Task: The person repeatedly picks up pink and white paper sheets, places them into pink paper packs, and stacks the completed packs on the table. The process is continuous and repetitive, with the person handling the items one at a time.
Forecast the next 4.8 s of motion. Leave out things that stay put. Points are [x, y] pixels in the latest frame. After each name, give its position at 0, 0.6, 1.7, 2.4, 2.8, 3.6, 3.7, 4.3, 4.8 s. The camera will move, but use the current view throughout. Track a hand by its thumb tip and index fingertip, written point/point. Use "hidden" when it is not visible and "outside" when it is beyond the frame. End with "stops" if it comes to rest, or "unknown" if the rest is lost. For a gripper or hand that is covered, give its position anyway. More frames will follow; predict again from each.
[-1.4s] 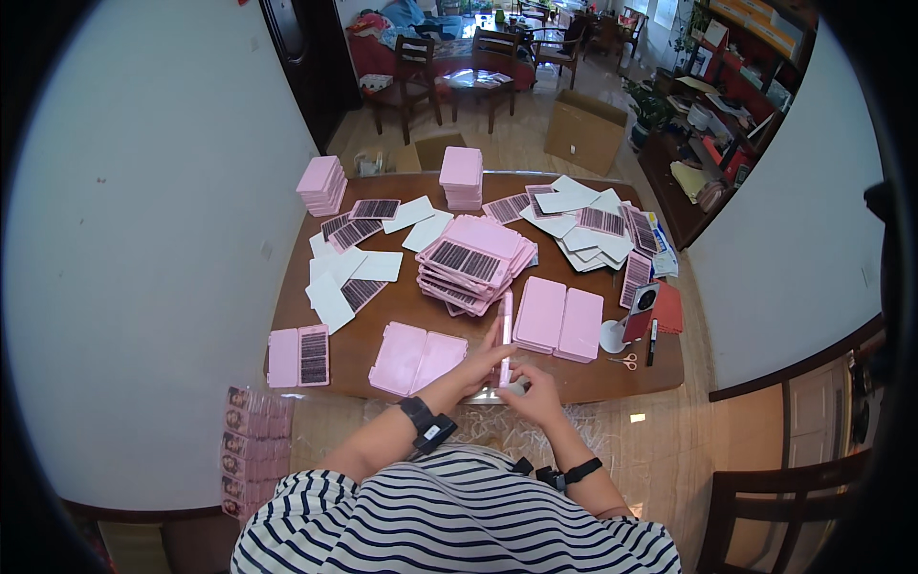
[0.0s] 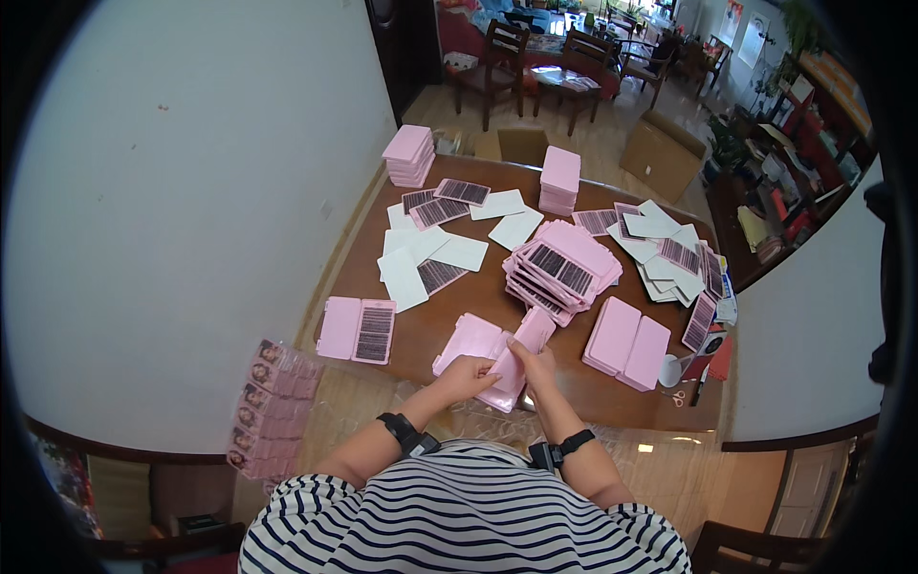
pink hinged plastic case: [518, 359] [493, 360] [477, 348] [477, 348] [477, 348] [477, 348] [477, 348] hidden hidden
pink hinged plastic case: [612, 333] [612, 333] [596, 356] [548, 375] [536, 369] [511, 353] [508, 361] [494, 356] [502, 366]
dark-handled tweezers: hidden hidden hidden [565, 375] hidden hidden hidden [542, 384] [529, 365]
left hand: [498, 373]/[496, 374] [439, 361]/[450, 364] [585, 363]/[572, 344] [562, 387]/[564, 354] [537, 355]/[525, 365] [477, 368]/[482, 377] [477, 376]/[476, 378] [441, 356]/[455, 361] [404, 283]/[374, 277]
right hand: [511, 341]/[521, 335] [531, 372]/[529, 381] [602, 392]/[614, 381] [541, 383]/[544, 369] [518, 378]/[551, 360] [529, 361]/[537, 360] [508, 371]/[541, 354] [539, 364]/[533, 371] [542, 378]/[542, 382]

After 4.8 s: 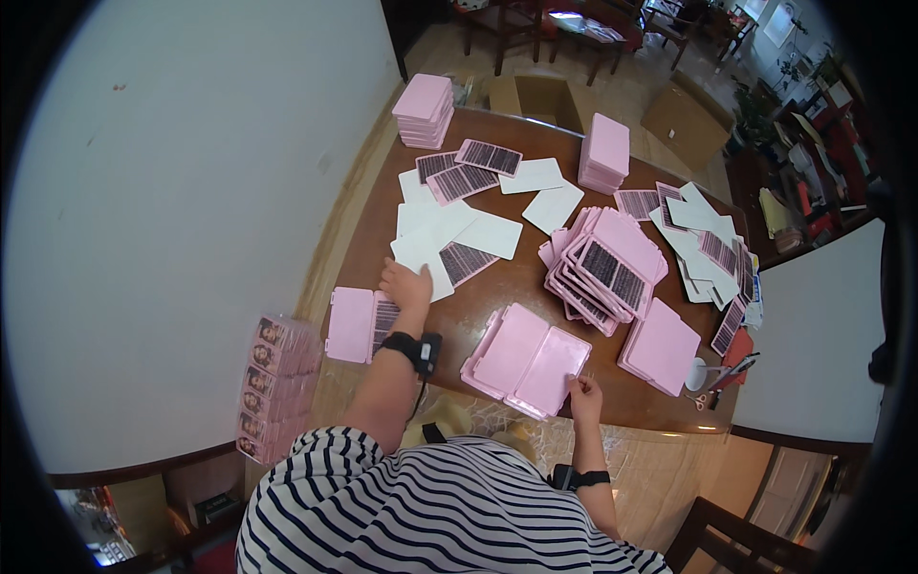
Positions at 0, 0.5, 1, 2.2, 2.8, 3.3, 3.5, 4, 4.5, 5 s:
pink hinged plastic case: [529, 360] [532, 359] [543, 383] stops
white-backed eyelash card: [423, 263] [441, 258] [535, 313] [612, 425] [622, 449] [617, 430] [630, 450] [618, 429] [626, 444] [626, 442]
dark-handled tweezers: [568, 377] [557, 358] [544, 336] [614, 441] [643, 404] [625, 433] [647, 404] [653, 402] [658, 399] [665, 395]
left hand: [422, 267]/[387, 261] [430, 260]/[416, 250] [514, 310]/[502, 286] [598, 375]/[623, 350] [620, 405]/[634, 379] [600, 379]/[626, 352] [623, 403]/[642, 375] [603, 378]/[625, 349] [617, 392]/[637, 367] [612, 387]/[639, 364]
right hand: [572, 377]/[571, 379] [575, 360]/[586, 356] [517, 359]/[544, 315] [609, 447]/[609, 444] [635, 401]/[629, 397] [622, 435]/[623, 430] [644, 410]/[641, 404] [606, 464]/[607, 458] [653, 397]/[653, 391] [663, 391]/[661, 389]

